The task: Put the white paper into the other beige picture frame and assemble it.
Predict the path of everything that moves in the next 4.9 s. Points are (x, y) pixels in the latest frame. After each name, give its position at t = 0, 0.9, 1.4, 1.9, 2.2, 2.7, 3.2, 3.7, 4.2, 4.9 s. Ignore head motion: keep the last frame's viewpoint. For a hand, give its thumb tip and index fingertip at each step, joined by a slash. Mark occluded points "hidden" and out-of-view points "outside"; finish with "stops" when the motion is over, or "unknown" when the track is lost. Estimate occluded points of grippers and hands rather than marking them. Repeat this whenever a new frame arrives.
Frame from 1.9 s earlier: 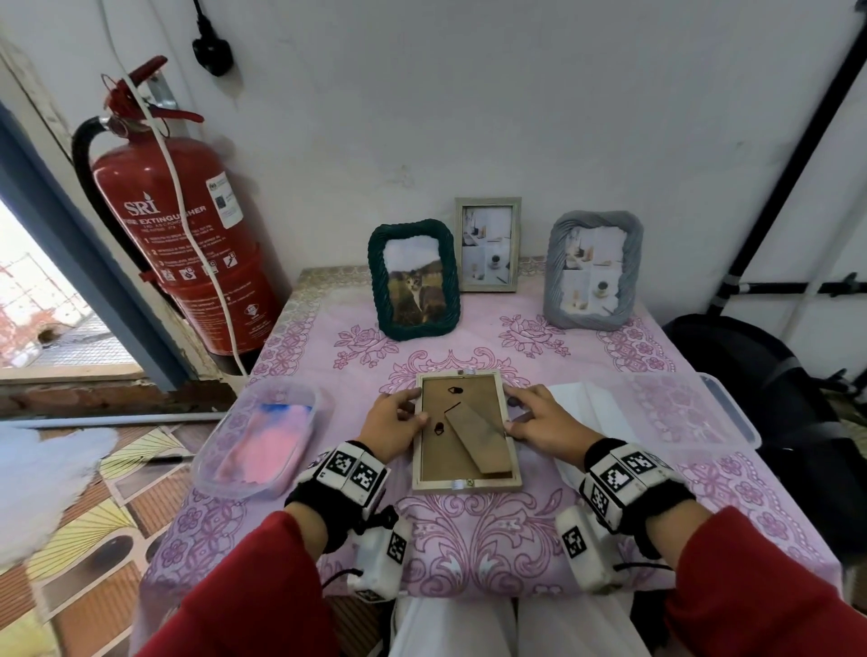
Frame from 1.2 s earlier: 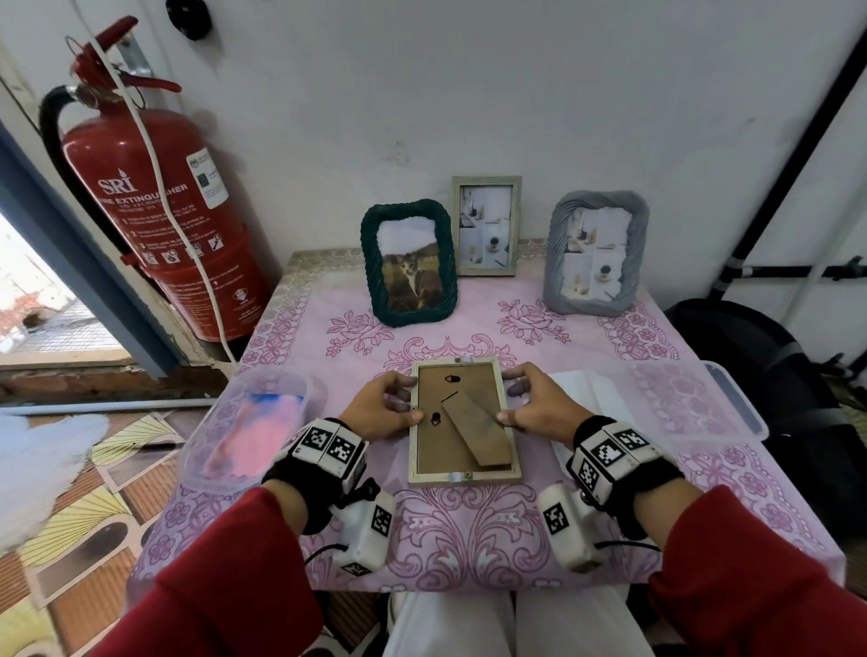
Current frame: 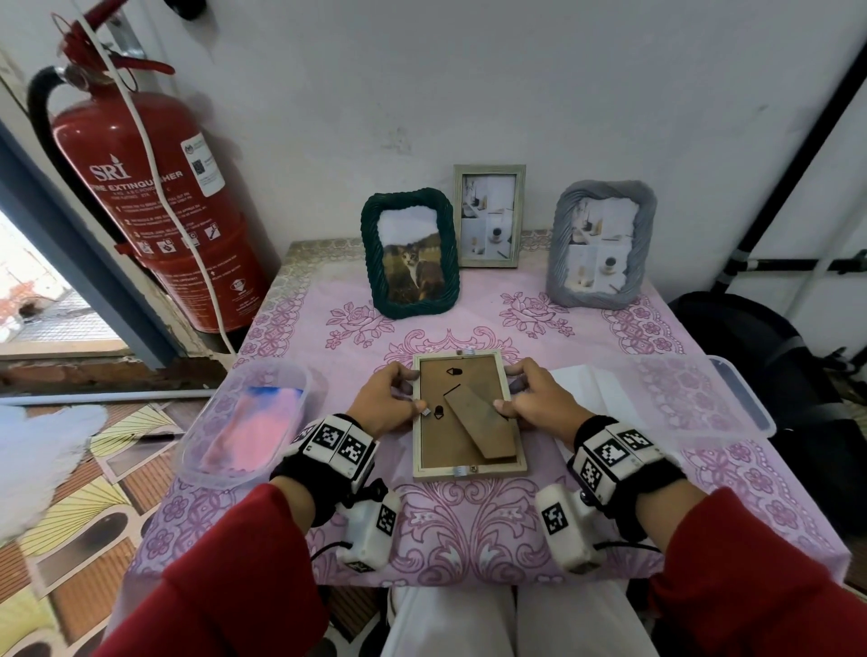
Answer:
left hand: (421, 402)/(418, 379) (426, 401)/(420, 383) (437, 406)/(419, 380) (466, 473)/(404, 373) (466, 468)/(408, 371) (464, 464)/(408, 373) (470, 450)/(415, 379) (461, 450)/(410, 373) (465, 452)/(419, 382) (432, 427)/(423, 400)
right hand: (496, 403)/(499, 376) (497, 408)/(499, 375) (497, 409)/(497, 376) (491, 372)/(485, 343) (493, 376)/(477, 356) (492, 382)/(468, 362) (495, 380)/(472, 360) (497, 381)/(471, 358) (500, 381)/(467, 361) (477, 389)/(468, 371)

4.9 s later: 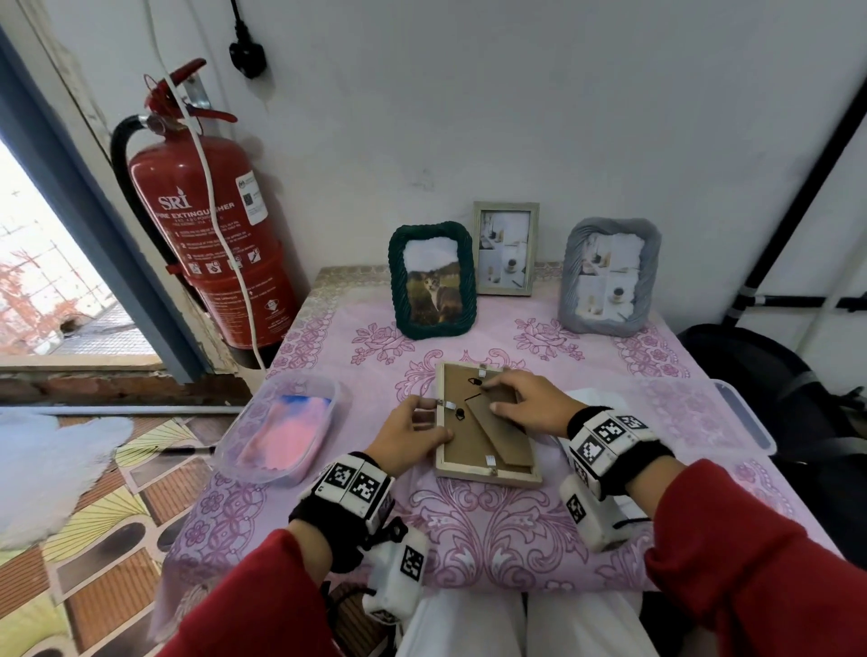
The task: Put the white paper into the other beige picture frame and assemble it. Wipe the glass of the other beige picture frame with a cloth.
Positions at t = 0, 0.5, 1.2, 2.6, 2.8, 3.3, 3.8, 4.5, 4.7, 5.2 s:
beige picture frame: (485, 423) (489, 346) (515, 332) (466, 414) (464, 423) stops
pink and blue cloth: (287, 432) (287, 432) (287, 432) (287, 432) (287, 432) (294, 428) (301, 424) (346, 339) (426, 362) (468, 421)
left hand: (449, 436)/(441, 411) (484, 385)/(474, 327) (497, 348)/(493, 302) (430, 407)/(421, 374) (429, 416)/(421, 384) (352, 387)/(352, 365) (301, 451)/(307, 414) (349, 354)/(354, 330) (424, 377)/(431, 354) (455, 412)/(461, 387)
right hand: (491, 403)/(483, 386) (493, 299)/(498, 288) (560, 273)/(565, 260) (495, 418)/(508, 378) (493, 428)/(505, 390) (494, 429)/(505, 386) (492, 428)/(503, 386) (491, 428)/(504, 385) (491, 428)/(502, 386) (503, 406)/(503, 388)

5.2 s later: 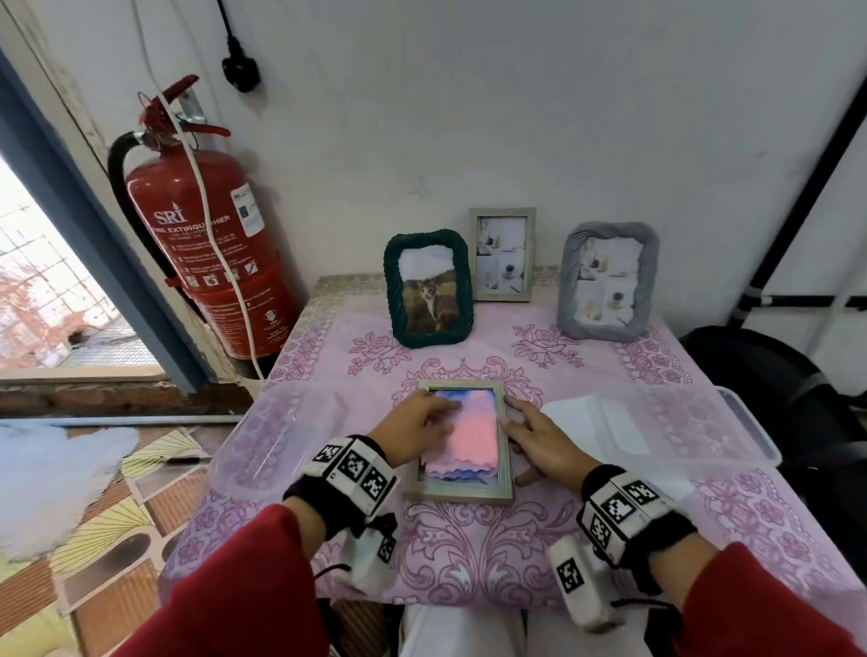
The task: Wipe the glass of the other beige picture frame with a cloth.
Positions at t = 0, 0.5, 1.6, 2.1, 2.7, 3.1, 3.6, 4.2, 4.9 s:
pink and blue cloth: (463, 433) (455, 431) (448, 409) (463, 467) (454, 413) (459, 468) (462, 410) (470, 468) (453, 415)
left hand: (451, 424)/(457, 398) (428, 487)/(423, 401) (428, 492)/(428, 407) stops
right hand: (500, 417)/(501, 398) (461, 441)/(454, 420) (469, 410)/(460, 408) (476, 468)/(467, 471) (464, 415)/(457, 412) (470, 472)/(463, 469) (472, 404)/(469, 404) (497, 454)/(493, 476) (469, 413)/(453, 408)

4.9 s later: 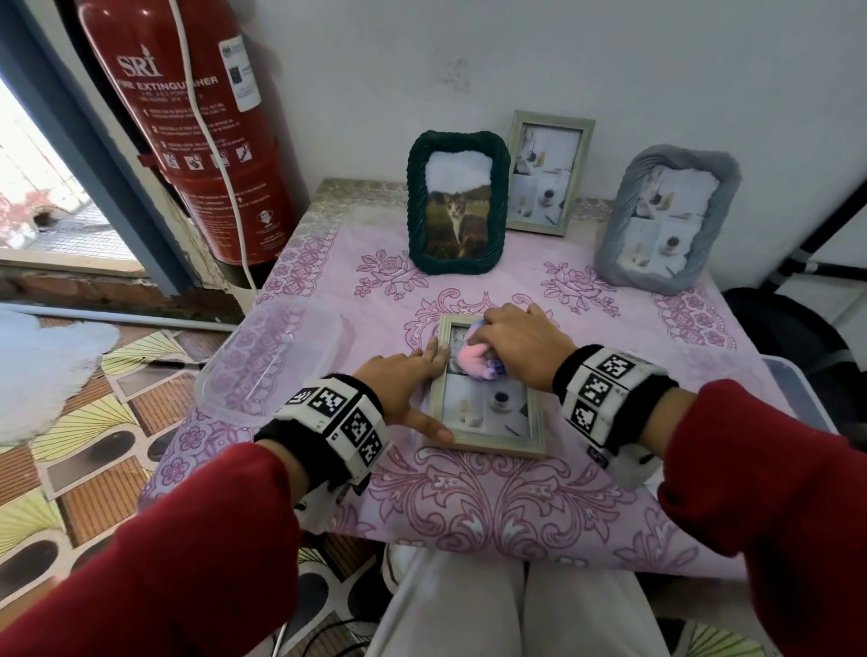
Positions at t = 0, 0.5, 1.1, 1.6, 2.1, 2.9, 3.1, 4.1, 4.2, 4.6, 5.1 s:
pink and blue cloth: (477, 356) (486, 414) (476, 360) (490, 377) (492, 380) (490, 373) (490, 382) (489, 382) (488, 382) (490, 383) (479, 327)
left hand: (448, 439)/(451, 346) (448, 437)/(452, 342) (449, 437)/(453, 345) (444, 434)/(448, 339) (444, 435)/(447, 342) (445, 434)/(452, 349) (443, 436)/(449, 345) (481, 366)/(472, 315) (488, 375)/(484, 319) (487, 378)/(471, 343) (473, 312)/(457, 277)
right hand: (493, 355)/(474, 348) (498, 414)/(481, 409) (487, 349)/(478, 352) (503, 352)/(496, 352) (507, 359)/(527, 339) (503, 358)/(506, 323) (500, 371)/(508, 340) (530, 384)/(534, 349) stops

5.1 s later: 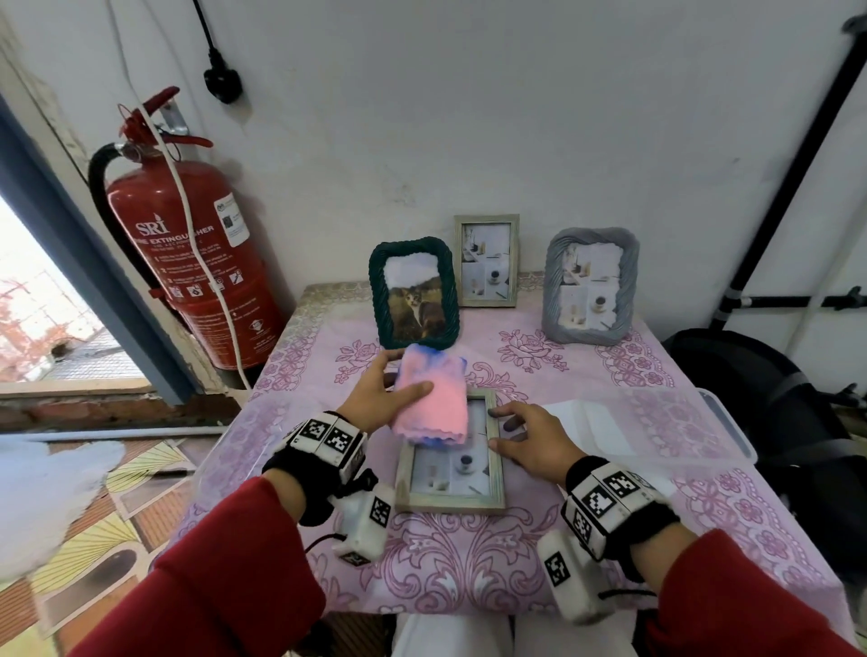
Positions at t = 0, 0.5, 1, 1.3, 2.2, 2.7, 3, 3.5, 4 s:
beige picture frame: (451, 451) (454, 448) (453, 448) (454, 447) (444, 441) (393, 369) (353, 322) (288, 246) (308, 250)
pink and blue cloth: (432, 396) (312, 378) (264, 447) (268, 448) (260, 444) stops
left hand: (428, 383)/(412, 355) (320, 384)/(318, 346) (263, 453)/(274, 411) (279, 456)/(280, 417) (350, 405)/(346, 383) (356, 333)/(349, 314) (308, 286)/(309, 270) (247, 224)/(246, 205) (280, 239)/(275, 220)
right hand: (488, 441)/(491, 411) (480, 444)/(491, 415) (484, 444)/(489, 414) (484, 445)/(491, 414) (475, 428)/(488, 427) (430, 355)/(435, 313) (391, 311)/(402, 267) (322, 201)/(310, 163) (331, 213)/(326, 191)

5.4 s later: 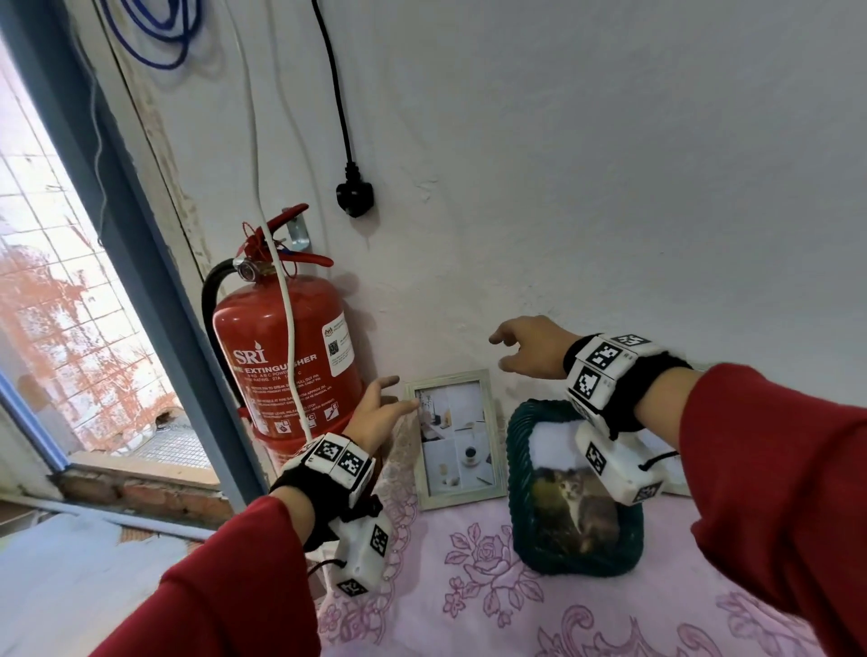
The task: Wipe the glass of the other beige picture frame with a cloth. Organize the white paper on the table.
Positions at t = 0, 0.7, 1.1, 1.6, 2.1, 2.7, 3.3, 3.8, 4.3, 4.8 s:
left hand: (417, 399)/(402, 377) (549, 450)/(555, 413) outside/(749, 600) outside outside outside outside outside outside outside
right hand: (501, 360)/(492, 336) (629, 435)/(609, 413) outside/(847, 630) outside outside outside outside outside outside outside

